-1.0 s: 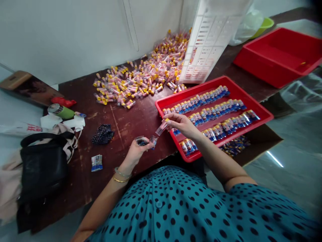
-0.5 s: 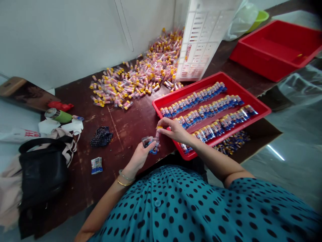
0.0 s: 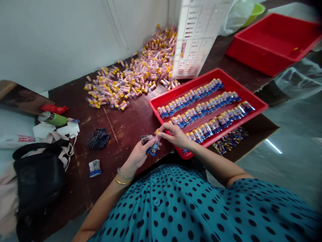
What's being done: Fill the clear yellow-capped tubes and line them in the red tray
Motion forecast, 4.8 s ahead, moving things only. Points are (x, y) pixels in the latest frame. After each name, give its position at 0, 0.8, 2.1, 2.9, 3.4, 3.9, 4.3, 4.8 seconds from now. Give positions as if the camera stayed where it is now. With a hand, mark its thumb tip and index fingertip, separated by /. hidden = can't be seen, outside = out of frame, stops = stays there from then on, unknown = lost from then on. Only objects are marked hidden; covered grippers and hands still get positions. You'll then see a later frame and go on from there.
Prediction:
stack of blue label sleeves: (146, 139) (144, 141) (121, 143) (135, 141) (137, 142) (141, 141) (144, 140) (145, 140)
clear yellow-capped tube: hidden hidden hidden hidden (149, 128) (153, 134) (153, 141) (156, 142)
left hand: (155, 140)/(157, 139) (153, 140)/(153, 139) (130, 138)/(133, 140) (146, 141)/(144, 141) (150, 144)/(145, 144) (154, 145)/(150, 143) (153, 140)/(154, 139) (155, 140)/(154, 137)
right hand: (159, 134)/(159, 135) (154, 144)/(155, 141) (144, 86)/(145, 84) (146, 135)/(148, 136) (153, 122)/(153, 120) (155, 126)/(154, 124) (154, 139)/(153, 134) (156, 140)/(155, 136)

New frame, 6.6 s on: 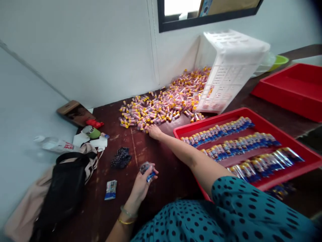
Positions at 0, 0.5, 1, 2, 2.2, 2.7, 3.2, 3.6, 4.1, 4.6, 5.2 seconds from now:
stack of blue label sleeves: (147, 171) (150, 169) (155, 171) (162, 173) (164, 173) (169, 173) (173, 171) (173, 169) (160, 167) (147, 165) (150, 163)
clear yellow-capped tube: hidden hidden (172, 159) (181, 163) (179, 167) (178, 176) (184, 173) (245, 141) (255, 131) hidden hidden
left hand: (154, 167)/(154, 165) (162, 170)/(158, 168) (166, 172)/(163, 172) (175, 180)/(168, 175) (177, 179)/(172, 176) (179, 173)/(177, 170) (184, 172)/(182, 169) (182, 168)/(179, 162) (167, 165)/(166, 164) (153, 162)/(153, 161) (160, 162)/(157, 161)
right hand: (149, 132)/(146, 131) (160, 165)/(160, 165) (175, 160)/(171, 158) (186, 158)/(184, 153) (183, 163)/(180, 157) (181, 176)/(180, 171) (187, 173)/(187, 162) (249, 139)/(252, 131) (245, 128)/(244, 128) (172, 115)/(173, 112) (163, 158)/(163, 158)

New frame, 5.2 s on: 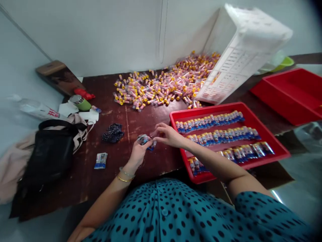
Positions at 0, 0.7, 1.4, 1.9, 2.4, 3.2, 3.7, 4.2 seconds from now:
stack of blue label sleeves: (143, 140) (148, 148) (158, 148) (163, 148) (166, 146) (154, 142) (145, 141) (146, 138)
clear yellow-capped tube: hidden (172, 136) (169, 144) (171, 153) (174, 152) (249, 129) hidden hidden
left hand: (153, 140)/(150, 139) (160, 151)/(156, 150) (168, 152)/(166, 148) (172, 152)/(169, 148) (176, 150)/(173, 146) (162, 141)/(161, 140) (152, 141)/(150, 139) (153, 135)/(153, 136)
right hand: (156, 137)/(156, 136) (177, 133)/(173, 128) (174, 141)/(174, 140) (173, 154)/(172, 150) (178, 151)/(176, 150) (246, 128)/(244, 125) (180, 100)/(181, 97) (179, 97)/(180, 96)

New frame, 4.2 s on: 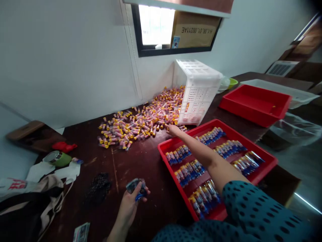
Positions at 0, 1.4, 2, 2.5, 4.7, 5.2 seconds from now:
stack of blue label sleeves: (136, 188) (148, 194) (154, 195) (158, 194) (133, 190) (128, 202)
clear yellow-capped tube: hidden (166, 180) (167, 186) (170, 197) hidden hidden
left hand: (143, 181)/(144, 182) (164, 196)/(158, 195) (166, 197)/(164, 193) (170, 196)/(167, 191) (141, 187)/(142, 183) (137, 195)/(139, 194)
right hand: (163, 129)/(163, 128) (169, 174)/(163, 169) (169, 181)/(168, 177) (171, 195)/(168, 188) (152, 144)/(152, 141) (147, 159)/(148, 156)

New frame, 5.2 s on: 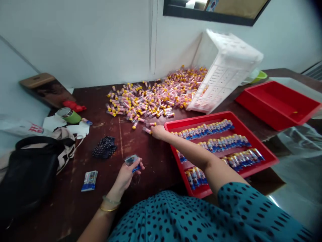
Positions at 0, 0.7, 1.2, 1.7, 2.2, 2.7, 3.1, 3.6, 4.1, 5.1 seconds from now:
stack of blue label sleeves: (132, 161) (145, 163) (146, 163) (155, 163) (159, 161) (152, 160) (151, 159) (144, 158) (149, 156) (150, 162)
clear yellow-capped tube: hidden hidden (165, 152) (164, 161) (168, 163) (262, 144) hidden hidden hidden hidden
clear yellow-capped tube: (147, 130) (147, 130) (147, 130) (147, 130) (147, 130) (147, 130) (147, 130) (143, 124) (150, 130) (170, 146)
left hand: (141, 158)/(142, 158) (155, 163)/(154, 162) (159, 166)/(154, 166) (165, 164)/(164, 162) (170, 163)/(168, 159) (160, 162)/(158, 154) (159, 160)/(157, 156) (152, 158)/(151, 155) (160, 159)/(155, 155) (162, 168)/(157, 165)
right hand: (152, 133)/(153, 131) (155, 158)/(156, 159) (171, 148)/(168, 144) (167, 159)/(167, 155) (170, 163)/(169, 158) (259, 136)/(262, 133) (252, 135)/(253, 133) (149, 126)/(147, 126) (156, 156)/(157, 154) (182, 144)/(179, 143)

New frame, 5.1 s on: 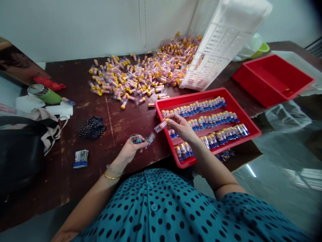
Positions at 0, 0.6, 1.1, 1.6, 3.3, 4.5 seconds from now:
stack of blue label sleeves: (137, 139) (145, 142) (148, 141) (150, 139) (129, 141) (145, 139)
clear yellow-capped tube: (161, 126) (157, 136) (156, 143) (173, 130) hidden hidden
left hand: (149, 144)/(145, 141) (154, 144)/(154, 144) (158, 143)/(157, 142) (157, 140)/(159, 137) (138, 140)/(138, 137) (154, 143)/(153, 138)
right hand: (169, 120)/(167, 119) (160, 131)/(160, 132) (158, 142)/(157, 139) (180, 127)/(180, 123) (142, 106)/(140, 104) (153, 138)/(154, 139)

